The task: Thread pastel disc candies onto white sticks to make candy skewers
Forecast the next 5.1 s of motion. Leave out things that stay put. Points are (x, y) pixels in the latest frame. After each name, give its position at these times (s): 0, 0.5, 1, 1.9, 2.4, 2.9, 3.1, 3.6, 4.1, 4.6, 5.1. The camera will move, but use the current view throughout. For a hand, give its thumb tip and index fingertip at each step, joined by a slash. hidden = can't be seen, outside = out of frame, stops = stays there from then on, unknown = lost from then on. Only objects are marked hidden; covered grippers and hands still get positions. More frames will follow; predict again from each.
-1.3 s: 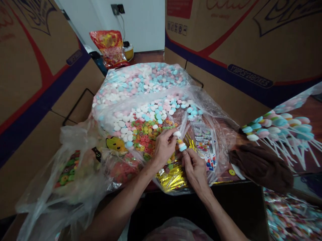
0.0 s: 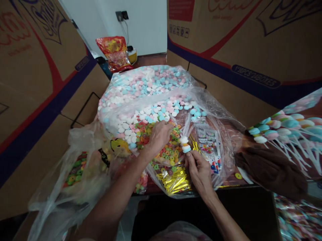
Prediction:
orange ring candy: hidden hidden hidden (179, 129) (180, 134) (180, 135) (182, 136) (178, 137) (178, 136) (179, 137) (181, 137)
left hand: (170, 129)/(173, 129) (174, 131)/(176, 132) (177, 132)/(178, 135) (180, 130)/(181, 132) (181, 134)/(181, 134) (180, 134)/(182, 135) (181, 136)/(185, 136) (179, 131)/(177, 128) (180, 132)/(180, 131) (180, 133)/(180, 133) (182, 133)/(180, 132)

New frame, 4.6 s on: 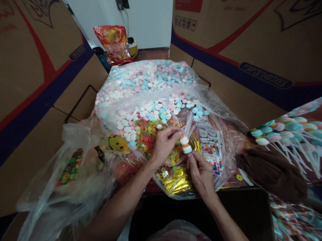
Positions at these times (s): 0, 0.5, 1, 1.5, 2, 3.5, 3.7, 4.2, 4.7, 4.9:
white disc candy: (185, 141) (186, 141) (187, 142) (188, 143) (189, 144) (179, 142) (178, 142) (183, 141) stops
orange ring candy: (182, 137) (184, 137) (186, 138) (188, 139) (189, 140) (178, 138) (177, 139) (181, 136) stops
left hand: (183, 132)/(183, 132) (186, 133)/(183, 131) (189, 134)/(184, 132) (188, 136)/(186, 134) (189, 137)/(186, 136) (180, 134)/(177, 135) (177, 135)/(175, 135) (157, 129)/(161, 129) stops
right hand: (189, 155)/(189, 165) (190, 155)/(191, 167) (191, 156)/(191, 167) (192, 156)/(193, 169) (193, 157)/(192, 168) (186, 156)/(183, 159) (185, 156)/(182, 159) (188, 155)/(185, 158) stops

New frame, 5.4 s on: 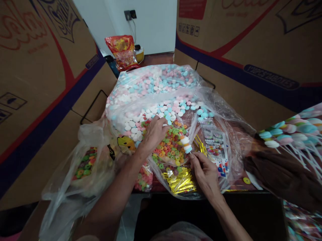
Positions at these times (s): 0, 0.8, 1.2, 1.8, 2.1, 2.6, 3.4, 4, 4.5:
candy skewer with orange rings: (187, 145) (187, 145) (186, 145) (186, 145) (186, 145) (186, 145) (186, 145) (195, 143) (194, 142)
white disc candy: (185, 141) (185, 140) (185, 141) (185, 141) (184, 140) (184, 140) (184, 140) (194, 138) (193, 138)
orange ring candy: (183, 137) (183, 137) (183, 137) (183, 137) (182, 137) (182, 137) (183, 137) (192, 134) (191, 134)
white disc candy: (165, 125) (167, 122) (168, 120) (171, 123) hidden hidden (175, 142) (182, 140) (185, 145)
left hand: (167, 125)/(167, 125) (170, 125)/(174, 123) (168, 121)/(170, 121) (171, 123)/(174, 123) (172, 125)/(175, 126) unknown
right hand: (191, 155)/(189, 159) (192, 155)/(188, 159) (191, 155)/(188, 159) (191, 155)/(188, 159) (191, 155)/(188, 159) (191, 155)/(188, 159) (192, 155)/(188, 158) (198, 153)/(195, 160) (198, 154)/(195, 162)

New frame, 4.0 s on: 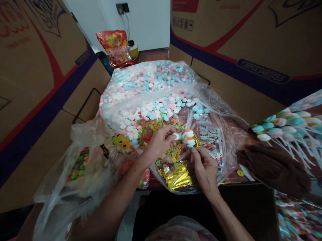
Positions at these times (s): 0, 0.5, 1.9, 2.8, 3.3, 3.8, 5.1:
candy skewer with orange rings: (190, 139) (189, 139) (187, 140) (186, 141) (177, 144) (178, 144) (182, 144)
white disc candy: (189, 135) (188, 134) (186, 135) (184, 136) (175, 140) (176, 140) hidden
orange ring candy: (187, 131) (186, 131) (184, 132) (182, 133) (172, 137) (174, 137) hidden
white disc candy: (177, 137) (180, 142) (173, 150) (168, 138) (166, 131) (171, 133) (180, 140)
left hand: (175, 135)/(176, 135) (180, 141)/(184, 143) (170, 152)/(173, 152) (172, 138)/(170, 135) (168, 131)/(167, 127) (172, 134)/(171, 130) (179, 139)/(178, 137)
right hand: (193, 149)/(191, 156) (193, 150)/(191, 158) (191, 150)/(188, 156) (190, 151)/(189, 159) (183, 154)/(182, 159) (184, 154)/(183, 160) (187, 151)/(187, 160)

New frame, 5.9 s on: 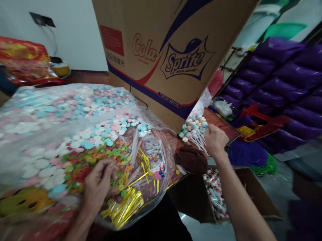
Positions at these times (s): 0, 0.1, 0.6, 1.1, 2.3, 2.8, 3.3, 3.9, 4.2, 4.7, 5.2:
brown cloth: (191, 159) (191, 159) (188, 159) (160, 178) (203, 181) (212, 175) (194, 168) (181, 158) stops
clear printed candy wrapper: hidden hidden hidden hidden hidden hidden hidden (157, 158) (158, 159) (162, 155) (166, 153)
left hand: (114, 163)/(114, 164) (114, 163)/(114, 166) (96, 158)/(118, 153) (164, 165)/(173, 159) (204, 179)/(201, 175) (207, 184)/(203, 170) (195, 165)/(196, 170) (158, 158)/(157, 160) (158, 150)/(156, 153) (162, 154)/(162, 162) (160, 147)/(158, 151)
right hand: (208, 128)/(206, 131) (206, 128)/(205, 129) (187, 155)/(186, 154) (166, 173)/(159, 168) (205, 168)/(198, 172) (226, 165)/(208, 160) (196, 177)/(196, 161) (183, 153)/(181, 146) (167, 159)/(167, 152) (168, 153)/(169, 161) (177, 152)/(181, 164)

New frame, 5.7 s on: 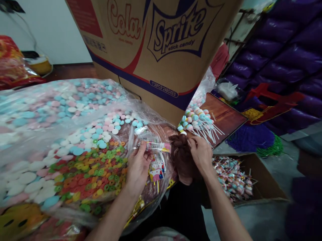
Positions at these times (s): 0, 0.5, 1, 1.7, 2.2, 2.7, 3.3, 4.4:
clear printed candy wrapper: (155, 147) (151, 144) (152, 144) (145, 140) (147, 144) (149, 143) (146, 143) (150, 145)
candy skewer with yellow rings: (182, 131) (189, 132) (177, 148) (193, 133) (151, 120) (169, 123) (193, 126) (176, 147)
left hand: (147, 141)/(146, 144) (141, 142)/(141, 144) (141, 142)/(142, 144) (131, 142)/(134, 142) (135, 145)/(138, 147) (138, 146)/(141, 144) (136, 146)/(139, 147) (134, 144)/(137, 143)
right hand: (191, 140)/(189, 142) (201, 144)/(196, 144) (191, 160)/(189, 162) (198, 151)/(195, 153) (151, 129)/(152, 135) unknown

